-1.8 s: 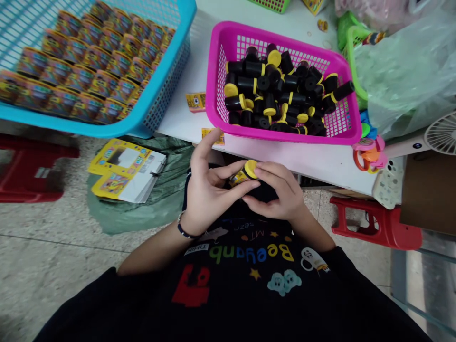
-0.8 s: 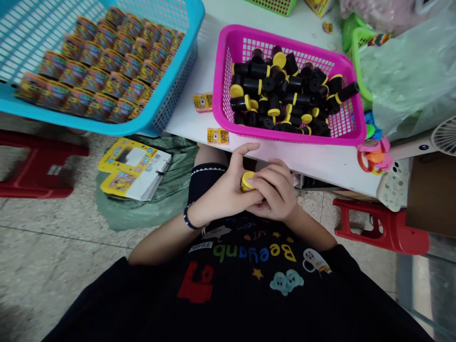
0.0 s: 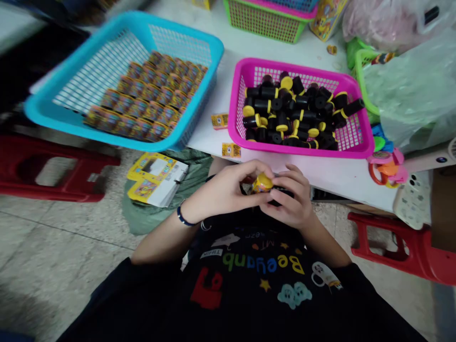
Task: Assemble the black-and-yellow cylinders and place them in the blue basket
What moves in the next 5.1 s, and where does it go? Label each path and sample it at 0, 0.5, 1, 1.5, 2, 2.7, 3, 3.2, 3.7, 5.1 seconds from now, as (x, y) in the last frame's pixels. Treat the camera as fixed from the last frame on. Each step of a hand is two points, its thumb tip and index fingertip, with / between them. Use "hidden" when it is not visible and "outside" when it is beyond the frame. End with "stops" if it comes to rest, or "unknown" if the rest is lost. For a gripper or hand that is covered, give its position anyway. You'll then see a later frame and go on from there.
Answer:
black cylinder with yellow cap and printed sleeve: (262, 183) (139, 28) hidden hidden hidden hidden hidden hidden hidden hidden
black cylinder with yellow cap: hidden hidden hidden hidden (298, 133) (312, 161) (304, 172) (301, 176) (289, 180) (275, 188)
yellow printed label sleeve: hidden hidden hidden (233, 149) (230, 151) (249, 172) (271, 188) (272, 188) (267, 186) (268, 192)
left hand: (271, 197)/(272, 179) (180, 41)/(159, 39) (186, 52)/(168, 66) (223, 161)/(212, 169) (217, 160)/(230, 156) (248, 174)/(248, 169) (277, 190)/(273, 178) (277, 195)/(275, 185) (270, 193)/(278, 177) (277, 205)/(268, 157)
right hand: (261, 199)/(264, 196) (303, 194)/(296, 188) (302, 194)/(291, 184) (310, 132)/(305, 122) (309, 140)/(292, 137) (305, 170)/(323, 163) (298, 185)/(316, 175) (305, 185)/(316, 175) (292, 188)/(304, 179) (278, 197)/(277, 188)

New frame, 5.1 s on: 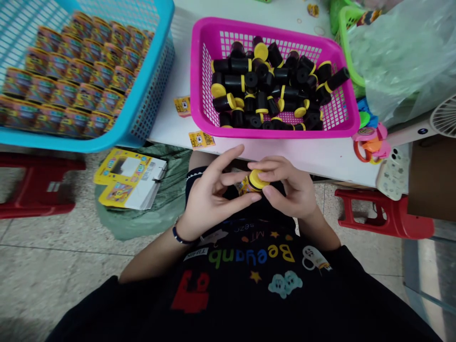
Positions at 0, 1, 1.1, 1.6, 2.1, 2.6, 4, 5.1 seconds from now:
black cylinder with yellow cap: (255, 181) (242, 193) (242, 192) (239, 186) (237, 196) (238, 191) (177, 152) hidden
left hand: (260, 198)/(244, 145) (265, 209)/(266, 157) (267, 204)/(262, 154) (254, 187)/(246, 143) (261, 213)/(270, 158) (260, 199)/(255, 151) (211, 164)/(193, 150) outside
right hand: (260, 190)/(256, 181) (237, 214)/(233, 200) (238, 211)/(233, 198) (239, 197)/(231, 190) (239, 206)/(231, 195) (242, 205)/(231, 199) (267, 179)/(263, 171) (290, 168)/(286, 166)

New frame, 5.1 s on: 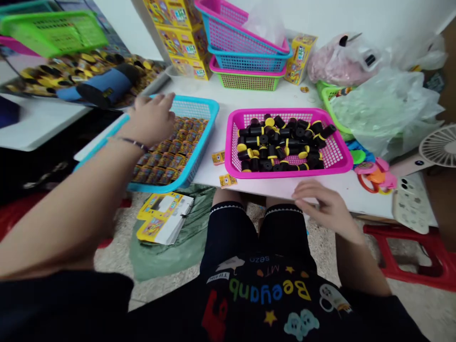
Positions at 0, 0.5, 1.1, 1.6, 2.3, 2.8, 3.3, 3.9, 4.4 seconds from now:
black cylinder with yellow cap: hidden hidden (280, 143) (296, 199) (281, 208) (270, 219) (272, 217) (265, 219) (269, 217)
yellow printed label sleeve: (227, 180) (228, 179) (232, 182) (231, 183) (253, 223) (251, 223) (251, 221) (252, 224) (259, 221)
left hand: (184, 112)/(185, 105) (223, 193)/(234, 181) (225, 188)/(229, 180) (234, 191)/(231, 182) (245, 211)/(256, 234) (240, 211)/(262, 230) (247, 224)/(265, 214) (272, 231)/(267, 210) (267, 226)/(271, 211)
right hand: (296, 198)/(292, 197) (265, 157)/(263, 147) (275, 151)/(270, 146) (296, 207)/(284, 203) (284, 218)/(286, 202) (276, 229)/(272, 213) (275, 226)/(270, 209) (269, 227)/(264, 209) (268, 229)/(263, 206)

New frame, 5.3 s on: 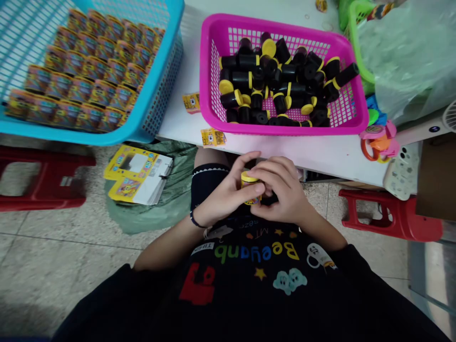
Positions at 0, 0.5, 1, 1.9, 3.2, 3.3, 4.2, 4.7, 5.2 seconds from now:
black cylinder with yellow cap: (250, 184) (248, 184) (246, 182) (247, 185) (158, 3) (158, 5) (163, 20) stops
black cylinder with yellow cap: hidden hidden hidden hidden hidden hidden hidden (310, 131) (289, 158)
yellow printed label sleeve: hidden hidden hidden hidden hidden hidden (215, 138) (223, 168) (250, 179)
left hand: (267, 189)/(262, 156) (270, 197)/(279, 160) (265, 190)/(264, 146) (265, 193)/(265, 144) (175, 18)/(167, 21) unknown
right hand: (254, 193)/(244, 175) (248, 193)/(242, 183) (244, 199)/(236, 182) (246, 199)/(236, 189) (277, 180)/(267, 180) (273, 179)/(263, 179) (277, 119)/(275, 124) (312, 129)/(314, 115) (297, 164)/(295, 153)

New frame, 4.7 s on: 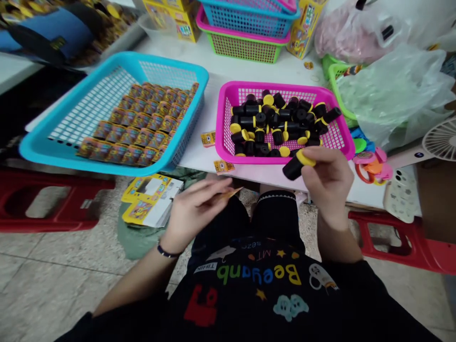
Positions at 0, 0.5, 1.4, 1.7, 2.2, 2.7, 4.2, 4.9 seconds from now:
black cylinder with yellow cap: (299, 164) (284, 185) (261, 195) (254, 202) (258, 204) (260, 207) (252, 202) (250, 204)
yellow printed label sleeve: (231, 193) (253, 202) (247, 204) (245, 209) (249, 209) (249, 211) (251, 208) hidden
left hand: (228, 192)/(233, 183) (257, 207)/(239, 172) (251, 210)/(223, 171) (257, 214)/(234, 172) (261, 219)/(240, 178) (258, 219)/(243, 173) (270, 209)/(268, 180) (266, 209)/(260, 169)
right hand: (301, 163)/(300, 153) (290, 190)/(289, 181) (266, 201)/(266, 194) (259, 210)/(258, 203) (262, 214)/(270, 214) (261, 220)/(254, 199) (253, 213)/(242, 200) (249, 223)/(246, 206)

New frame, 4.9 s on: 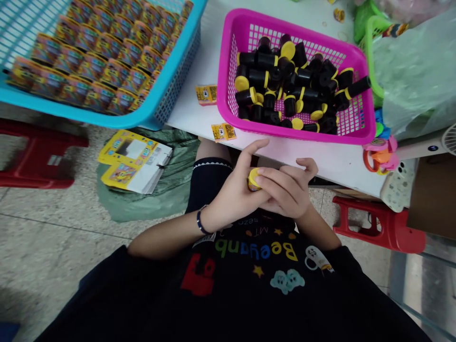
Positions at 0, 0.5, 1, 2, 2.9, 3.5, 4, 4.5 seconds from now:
black cylinder with yellow cap: (254, 180) (253, 186) (250, 179) (250, 182) (264, 199) (193, 112) outside hidden
left hand: (271, 187)/(271, 141) (275, 204)/(293, 157) (276, 177)/(249, 129) (278, 191)/(264, 133) (277, 208)/(276, 156) (229, 127)/(199, 106) outside unknown
right hand: (249, 199)/(250, 181) (250, 213)/(250, 192) (246, 198)/(240, 183) (252, 201)/(247, 184) (260, 176)/(264, 186) (302, 180)/(297, 187) (300, 186)/(294, 193) (297, 183)/(289, 188)

